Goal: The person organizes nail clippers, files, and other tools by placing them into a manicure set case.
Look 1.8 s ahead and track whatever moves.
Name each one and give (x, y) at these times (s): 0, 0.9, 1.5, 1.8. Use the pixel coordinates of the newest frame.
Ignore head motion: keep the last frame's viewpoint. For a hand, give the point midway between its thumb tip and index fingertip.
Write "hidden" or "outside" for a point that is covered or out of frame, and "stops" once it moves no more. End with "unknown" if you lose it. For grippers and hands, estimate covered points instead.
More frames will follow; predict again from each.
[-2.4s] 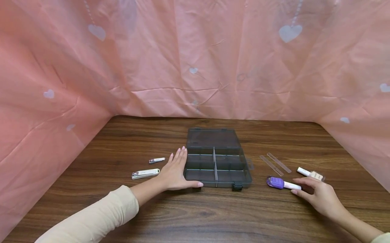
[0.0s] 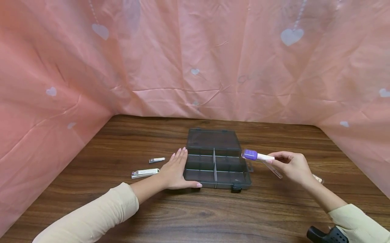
purple nail polish bottle: (257, 156) (228, 155) stops
right hand: (271, 158) (242, 155) stops

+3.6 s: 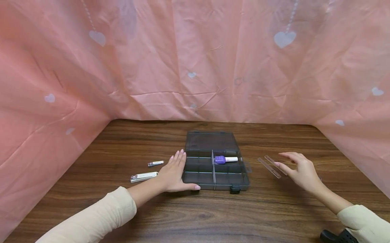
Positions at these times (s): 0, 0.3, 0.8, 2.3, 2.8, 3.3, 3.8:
cream nail polish bottle: (310, 178) (310, 178) (310, 178) (308, 173) (299, 164) (282, 159) (268, 159)
right hand: (281, 159) (292, 163) (311, 170) (319, 177) (310, 169) (292, 162) (278, 160)

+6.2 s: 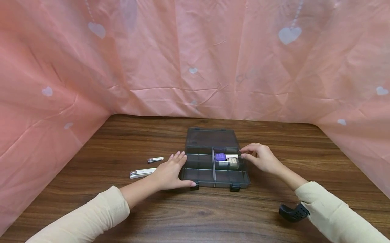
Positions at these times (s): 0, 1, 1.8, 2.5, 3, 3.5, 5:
clear glass nail file: hidden (269, 166) (269, 165) (267, 166) (267, 165) (266, 162) (237, 167)
right hand: (245, 154) (279, 167) (282, 175) (282, 174) (283, 171) (282, 167) (256, 171)

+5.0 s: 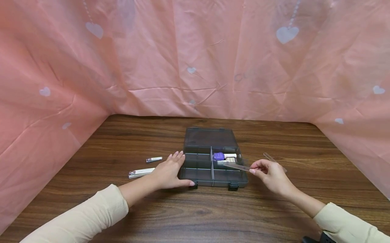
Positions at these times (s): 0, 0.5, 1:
right hand: (254, 170) (246, 168) unknown

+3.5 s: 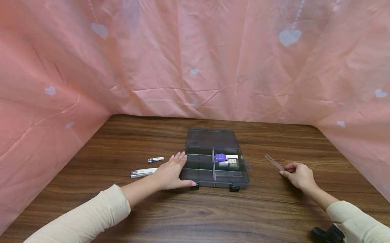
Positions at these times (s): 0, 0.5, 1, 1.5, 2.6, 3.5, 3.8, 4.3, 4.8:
clear glass nail file: (276, 163) (276, 164) (276, 164) (276, 163) (271, 155) (259, 155) (252, 159) (244, 167) (236, 174)
right hand: (287, 171) (289, 172) (291, 170) (291, 169) (285, 161) (274, 160) (268, 164) (260, 171) (252, 176)

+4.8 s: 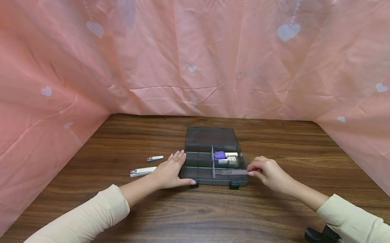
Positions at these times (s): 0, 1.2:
right hand: (251, 173) (243, 175)

